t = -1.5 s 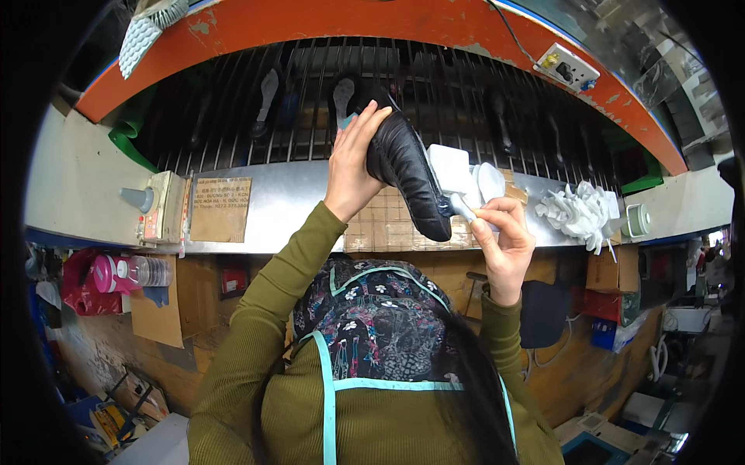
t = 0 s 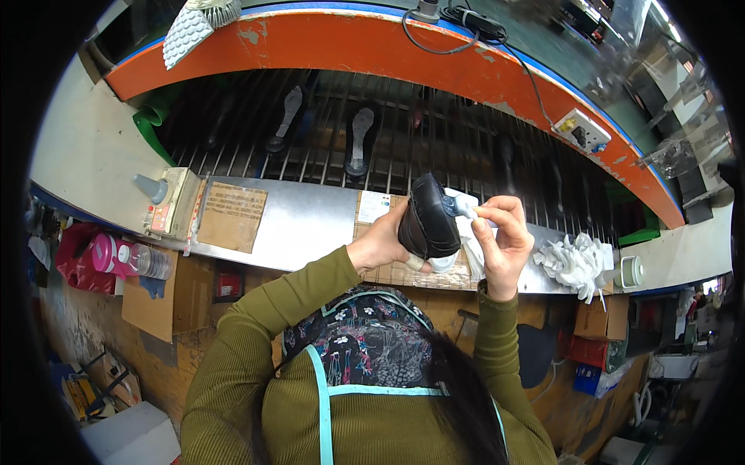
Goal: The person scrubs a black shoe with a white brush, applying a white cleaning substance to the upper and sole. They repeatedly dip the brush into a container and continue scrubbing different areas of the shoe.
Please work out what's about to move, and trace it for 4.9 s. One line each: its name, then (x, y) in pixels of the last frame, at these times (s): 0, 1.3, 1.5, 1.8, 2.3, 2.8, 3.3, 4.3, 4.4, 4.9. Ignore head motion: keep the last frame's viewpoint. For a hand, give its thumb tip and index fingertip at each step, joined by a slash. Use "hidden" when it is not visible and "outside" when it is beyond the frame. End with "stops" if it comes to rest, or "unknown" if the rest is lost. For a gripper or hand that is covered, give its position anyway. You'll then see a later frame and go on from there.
black shoe on teal last: (428, 219) (420, 260) (407, 260) (355, 215) (317, 200) (410, 220) (411, 214) (402, 205) (402, 207) (395, 207)
white brush: (468, 208) (446, 227) (472, 247) (466, 273) (455, 274) (478, 227) (458, 182) (452, 168) (451, 172) (443, 189)
left hand: (425, 270)/(428, 215) (411, 321)/(433, 283) (398, 316)/(421, 275) (288, 234)/(342, 200) (270, 166)/(353, 174) (390, 214)/(401, 196) (403, 233)/(407, 191) (395, 216)/(400, 179) (393, 209)/(402, 178) (380, 199)/(394, 183)
right hand: (467, 222)/(475, 211) (450, 228)/(452, 217) (469, 251)/(466, 246) (462, 270)/(465, 270) (457, 270)/(455, 275) (481, 241)/(490, 235) (462, 191)/(468, 183) (457, 174)/(462, 165) (457, 177)/(462, 168) (449, 194)/(454, 187)

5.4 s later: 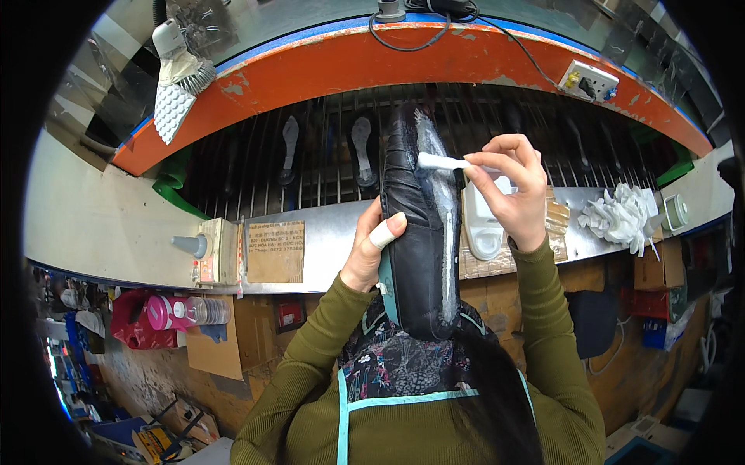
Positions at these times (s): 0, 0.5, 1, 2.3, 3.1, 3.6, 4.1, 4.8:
black shoe on teal last: (417, 221) (409, 218) (410, 218) (428, 207) (409, 204) (421, 214) (430, 235) (439, 276)
white brush: (454, 164) (451, 196) (453, 200) (483, 208) (474, 264) (482, 266) (485, 258) (450, 259)
left hand: (400, 218)/(413, 195) (389, 211)/(404, 192) (383, 204)/(403, 190) (416, 209)/(419, 183) (393, 195)/(396, 178) (401, 182)/(412, 179) (414, 182)/(442, 194) (431, 258)/(467, 274)
right hand: (471, 171)/(474, 160) (464, 200)/(465, 188) (468, 201)/(467, 191) (489, 217)/(493, 204) (479, 267)/(477, 256) (487, 270)/(485, 258) (489, 261)/(486, 249) (458, 259)/(449, 249)

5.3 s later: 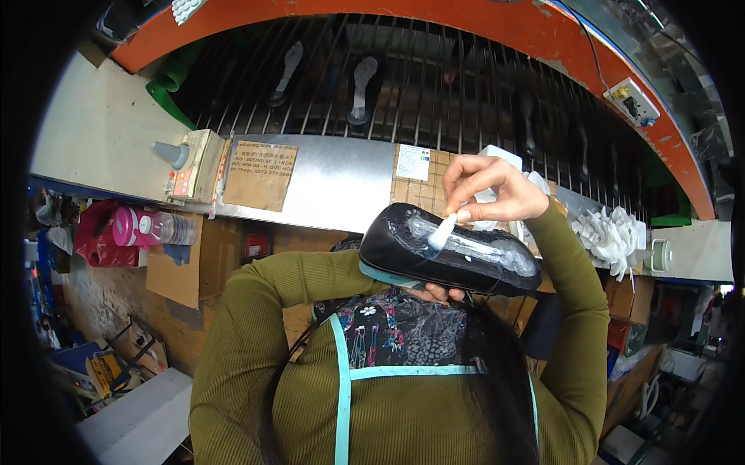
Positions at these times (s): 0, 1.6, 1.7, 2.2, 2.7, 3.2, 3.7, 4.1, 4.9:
black shoe on teal last: (448, 252) (407, 191) (407, 193) (423, 153) (411, 110) (461, 80) (435, 91) (448, 89) (448, 89)
white brush: (446, 227) (457, 228) (460, 233) (480, 102) (477, 162) (492, 131) (471, 126) (522, 148) (548, 170)
left hand: (448, 232)/(473, 271) (397, 147)/(417, 166) (395, 150)/(419, 168) (376, 125)/(412, 133) (347, 114)/(375, 108) (333, 109)/(342, 92) unknown
right hand: (459, 223)/(446, 212) (462, 233)/(461, 221) (466, 232)/(464, 221) (484, 120)/(487, 113) (444, 177)/(461, 168) (483, 108)/(494, 116) (450, 118)/(488, 98) (504, 127)/(529, 114) (548, 117)/(548, 122)

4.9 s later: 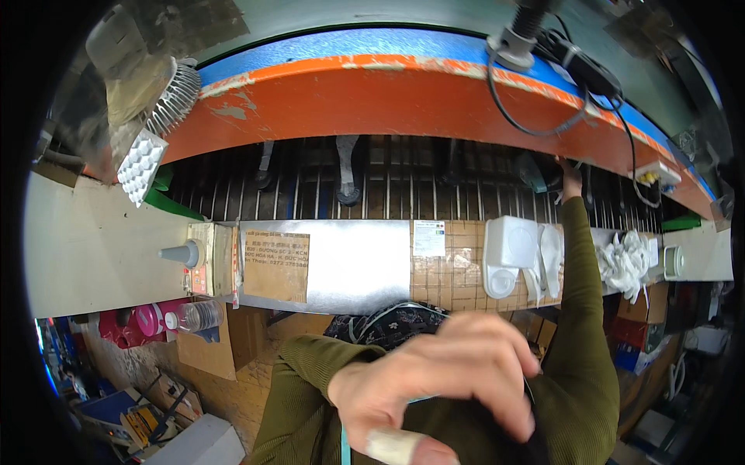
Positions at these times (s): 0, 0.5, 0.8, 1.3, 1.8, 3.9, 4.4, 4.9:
black shoe on teal last: (540, 171) (536, 237) (493, 327) (409, 326) (340, 324) (495, 340) (490, 334) (490, 331)
white brush: (562, 224) (588, 262) (588, 329) (524, 298) (510, 290) (565, 292) (550, 305) (537, 330)
left hand: outside/(496, 446) (522, 440)/(539, 409) (475, 371)/(494, 303) (327, 437)/(384, 350) (352, 404)/(314, 295) (488, 332)/(499, 346) (483, 322)/(495, 338) (482, 318)/(493, 334)
right hand: (559, 157)/(558, 158) (574, 272)/(572, 264) (564, 366)/(570, 326) (522, 297)/(524, 296) (514, 289)/(514, 290) (569, 300)/(579, 291) (554, 313)/(565, 304) (548, 332)/(557, 325)

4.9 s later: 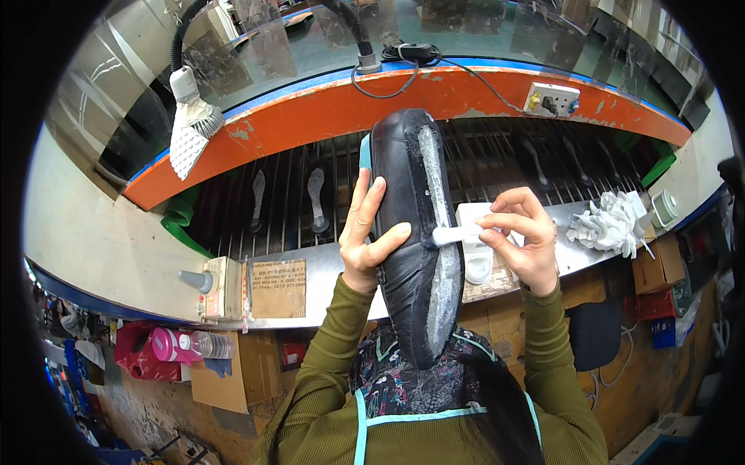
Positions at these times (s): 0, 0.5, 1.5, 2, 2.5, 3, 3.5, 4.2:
black shoe on teal last: (416, 236) (415, 229) (423, 226) (426, 226) (434, 230) (421, 242) (414, 239) (413, 225)
white brush: (466, 234) (475, 264) (473, 233) (480, 261) (486, 237) (479, 289) (464, 256) (476, 260)
left hand: (411, 234)/(409, 227) (416, 233)/(417, 227) (421, 226)/(429, 226) (423, 225)/(432, 221) (429, 225)/(434, 212) (410, 241)/(417, 213) (403, 239)/(412, 212) (396, 222)/(408, 191)
right hand: (479, 235)/(480, 222) (485, 275)/(482, 266) (483, 239)/(481, 228) (484, 264)/(483, 254) (495, 256)/(493, 247) (488, 301)/(486, 292) (478, 266)/(478, 257) (485, 267)/(485, 259)

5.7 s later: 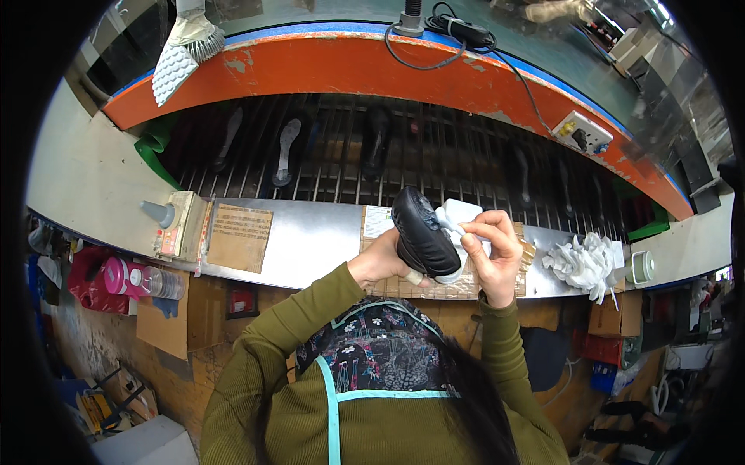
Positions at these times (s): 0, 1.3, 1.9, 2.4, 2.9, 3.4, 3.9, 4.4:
black shoe on teal last: (425, 236) (276, 228) (391, 228) (397, 226) (391, 223) (395, 213) (398, 219) (402, 233)
white brush: (456, 227) (465, 280) (454, 234) (437, 213) (451, 161) (444, 187) (443, 204) (448, 214)
left hand: (426, 285)/(434, 247) (241, 211)/(300, 200) (355, 222)/(385, 201) (393, 269)/(390, 200) (388, 273)/(381, 198) (389, 244)/(391, 183) (389, 219)/(401, 190) (386, 205)/(407, 205)
right hand: (460, 236)/(463, 225) (468, 283)/(469, 286) (468, 255)/(474, 247) (446, 229)/(451, 216) (458, 174)/(464, 164) (452, 198)/(459, 184) (451, 214)/(457, 202) (457, 220)/(460, 209)

